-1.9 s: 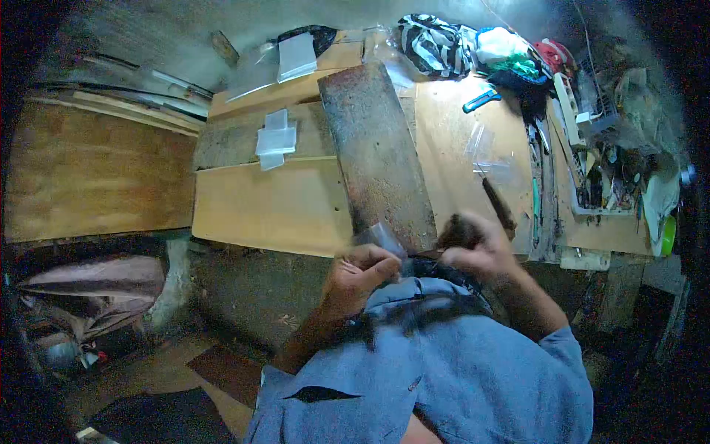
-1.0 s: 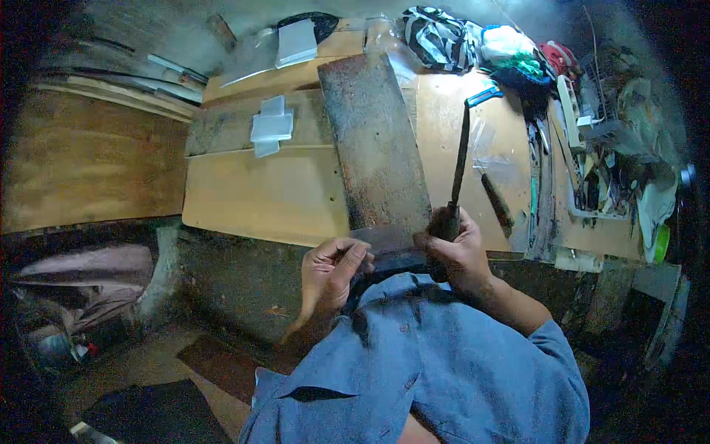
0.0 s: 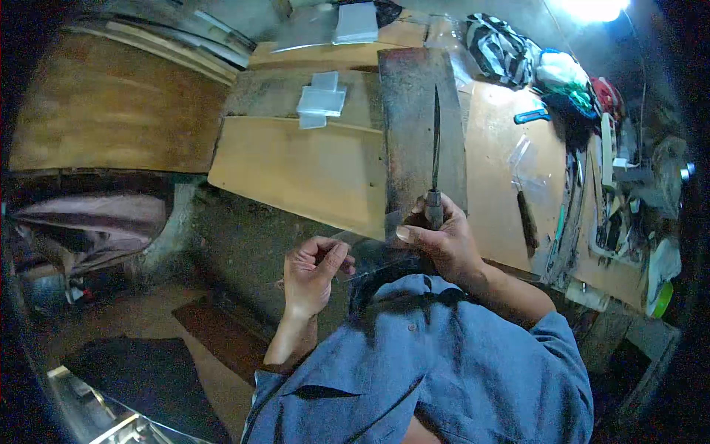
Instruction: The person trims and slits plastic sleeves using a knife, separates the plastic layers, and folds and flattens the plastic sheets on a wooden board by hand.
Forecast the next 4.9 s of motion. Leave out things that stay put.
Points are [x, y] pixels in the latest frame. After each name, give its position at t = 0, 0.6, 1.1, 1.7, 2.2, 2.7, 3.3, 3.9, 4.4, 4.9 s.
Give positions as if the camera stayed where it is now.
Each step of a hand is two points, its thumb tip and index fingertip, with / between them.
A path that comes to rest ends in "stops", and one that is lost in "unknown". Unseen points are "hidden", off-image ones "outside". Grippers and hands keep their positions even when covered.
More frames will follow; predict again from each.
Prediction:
long knife with dark handle: [435, 178] [450, 167] [473, 182] [473, 188] [450, 217] [462, 214] [448, 270] [435, 261] [477, 188] [485, 211]
clear plastic sleeve: [372, 246] [382, 232] [405, 247] [413, 238] [410, 244] [404, 248] [350, 258] [391, 250] [398, 277] [431, 254]
left hand: [342, 246]/[344, 248] [352, 245]/[348, 239] [377, 272]/[389, 265] [380, 249]/[376, 244] [406, 265]/[408, 259] [392, 248]/[396, 253] [336, 236]/[343, 236] [404, 275]/[404, 272] [408, 290]/[406, 292] [417, 263]/[416, 267]
right hand: [402, 229]/[415, 210] [415, 223]/[427, 205] [444, 231]/[448, 214] [441, 239]/[447, 211] [428, 258]/[434, 224] [441, 246]/[447, 224] [481, 298]/[475, 271] [463, 287]/[456, 260] [486, 232]/[487, 209] [457, 247]/[465, 223]

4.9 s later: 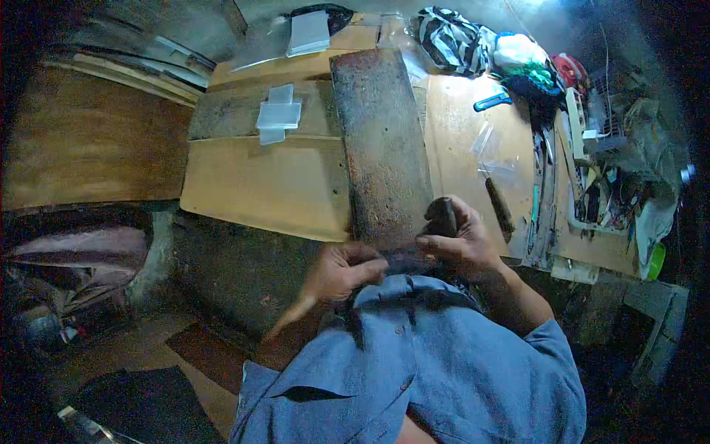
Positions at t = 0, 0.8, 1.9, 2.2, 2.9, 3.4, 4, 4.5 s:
long knife with dark handle: [446, 203] [455, 186] [393, 88] [494, 93] [454, 71] [461, 68] [426, 202] [472, 195]
clear plastic sleeve: [399, 253] [393, 240] [390, 176] [389, 163] stops
left hand: [383, 265]/[383, 269] [357, 238]/[358, 231] [365, 236]/[358, 221] [358, 237]/[353, 223] [350, 239]/[345, 227] [347, 240]/[343, 229] [415, 222]/[412, 215] [400, 238]/[397, 227]
right hand: [421, 244]/[427, 218] [423, 232]/[433, 211] [410, 127]/[413, 109] [481, 116]/[490, 115] [450, 87]/[468, 89] [460, 91]/[463, 94] [446, 242]/[442, 223] [456, 243]/[447, 223]

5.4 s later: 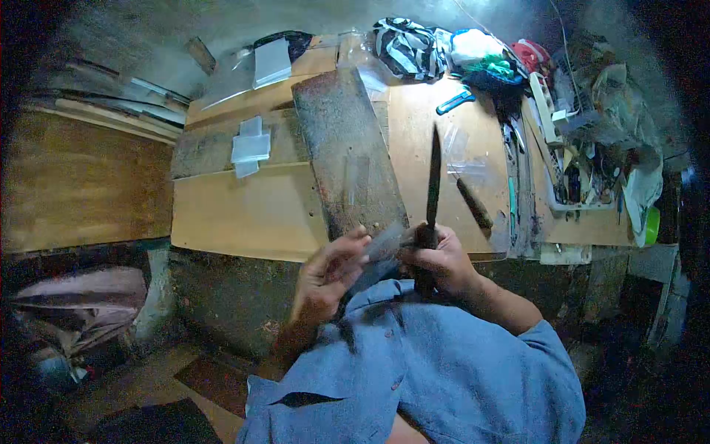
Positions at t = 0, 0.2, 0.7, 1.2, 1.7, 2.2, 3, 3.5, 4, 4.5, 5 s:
left hand: [359, 267]/[359, 248] [343, 249]/[361, 247] [360, 252]/[366, 257] [364, 254]/[366, 257] [362, 248]/[364, 248] [355, 251]/[361, 257] [356, 264]/[354, 256] [349, 256]/[326, 218] [354, 255]/[357, 253] [352, 253]/[355, 248] [359, 262]/[362, 264]
right hand: [407, 253]/[407, 243] [408, 244]/[411, 237] [411, 246]/[404, 237] [412, 254]/[401, 230] [403, 248]/[399, 239] [404, 256]/[397, 244] [408, 238]/[397, 232] [399, 245]/[400, 223] [395, 251]/[397, 217] [393, 253]/[397, 224] [398, 254]/[398, 230]

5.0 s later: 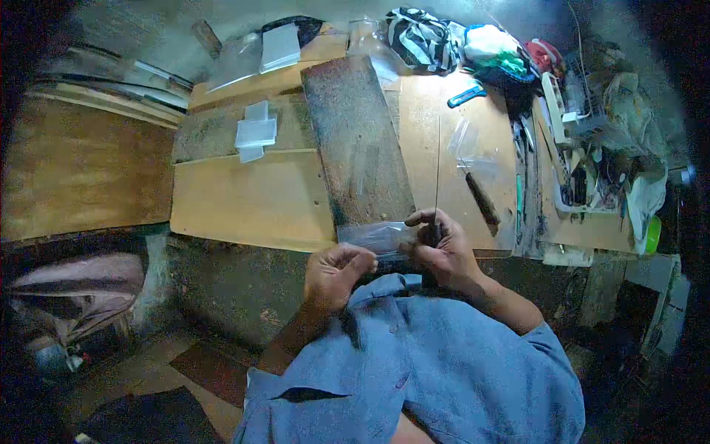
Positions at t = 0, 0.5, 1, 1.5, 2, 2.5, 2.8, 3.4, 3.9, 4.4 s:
long knife with dark handle: [436, 196] [446, 197] [442, 194] [413, 191] [408, 193] [406, 193] [403, 191] [391, 253] [362, 256] [385, 254]
clear plastic sleeve: [377, 241] [377, 236] [372, 237] [376, 244] [374, 240] [375, 237] [373, 241] [317, 237] [285, 267] [298, 255]
left hand: [370, 255]/[371, 257] [365, 251]/[368, 260] [356, 248]/[356, 253] [360, 255]/[357, 259] [369, 254]/[367, 255] [370, 253]/[372, 257] [366, 245]/[370, 255] [308, 240]/[319, 248] [299, 265]/[304, 267] [318, 263]/[326, 268]
right hand: [409, 248]/[410, 223] [404, 249]/[412, 216] [401, 243]/[411, 200] [393, 252]/[393, 202] [393, 246]/[383, 206] [395, 241]/[385, 218] [394, 241]/[388, 215] [414, 270]/[408, 248] [389, 270]/[386, 248] [416, 263]/[411, 250]

